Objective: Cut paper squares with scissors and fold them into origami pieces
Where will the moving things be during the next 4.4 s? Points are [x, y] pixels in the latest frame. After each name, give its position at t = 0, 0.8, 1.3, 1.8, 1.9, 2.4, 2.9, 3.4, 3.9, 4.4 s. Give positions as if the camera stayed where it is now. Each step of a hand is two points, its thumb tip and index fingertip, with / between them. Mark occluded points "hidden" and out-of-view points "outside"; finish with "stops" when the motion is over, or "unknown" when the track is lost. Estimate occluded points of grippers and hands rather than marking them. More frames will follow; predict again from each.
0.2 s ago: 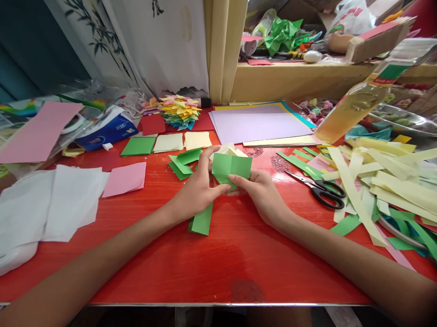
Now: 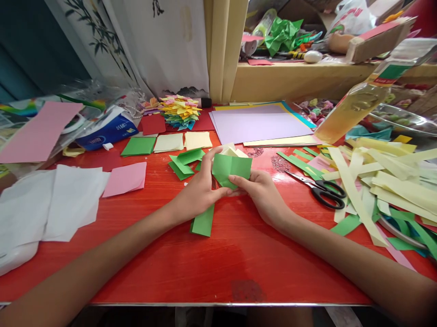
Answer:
green origami paper: [231, 170] [234, 166] [237, 164] [237, 166] [236, 168] [229, 179] [228, 182] stops
left hand: [231, 189]/[226, 149] [227, 175]/[223, 158] [228, 177]/[223, 156] [227, 179]/[225, 150] [227, 175]/[227, 163] [223, 167]/[222, 177] [221, 165]/[219, 176] [221, 163]/[218, 177] [220, 166]/[215, 178] [222, 172]/[216, 181]
right hand: [230, 176]/[226, 178] [234, 170]/[225, 171] [235, 170]/[231, 177] [237, 169]/[233, 172] [235, 170]/[231, 172] [237, 171]/[228, 162] [238, 173]/[226, 166] [237, 175]/[224, 170] [229, 175]/[219, 169] [232, 172]/[223, 167]

